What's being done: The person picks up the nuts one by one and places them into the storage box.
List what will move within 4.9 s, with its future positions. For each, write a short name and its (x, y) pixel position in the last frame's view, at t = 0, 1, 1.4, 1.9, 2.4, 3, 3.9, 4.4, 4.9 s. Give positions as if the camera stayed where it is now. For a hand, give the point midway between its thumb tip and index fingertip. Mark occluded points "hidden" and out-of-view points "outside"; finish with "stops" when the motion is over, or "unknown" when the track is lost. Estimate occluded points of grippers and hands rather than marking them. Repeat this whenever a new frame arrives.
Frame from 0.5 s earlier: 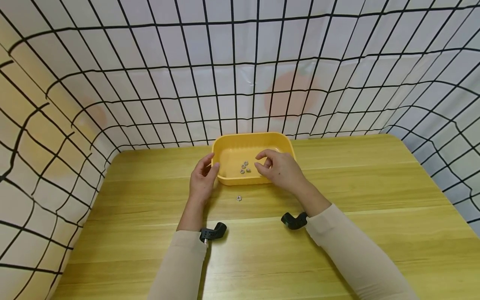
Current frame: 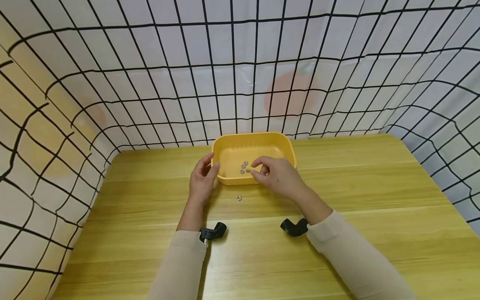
small silver hex nut: (239, 198) (239, 198) (239, 198) (238, 200) (239, 206) (253, 206) (273, 183) (277, 169) (274, 160)
right hand: (255, 172) (247, 202) (243, 201) (240, 202) (241, 209) (255, 209) (276, 186) (279, 172) (276, 162)

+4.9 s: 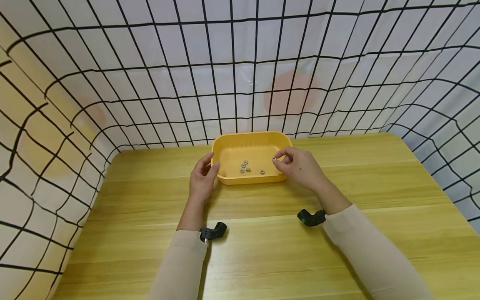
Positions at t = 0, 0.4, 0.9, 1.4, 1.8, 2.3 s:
small silver hex nut: (274, 159) (267, 155) (265, 153) (261, 154) hidden hidden
right hand: (277, 162) (271, 156) (267, 155) stops

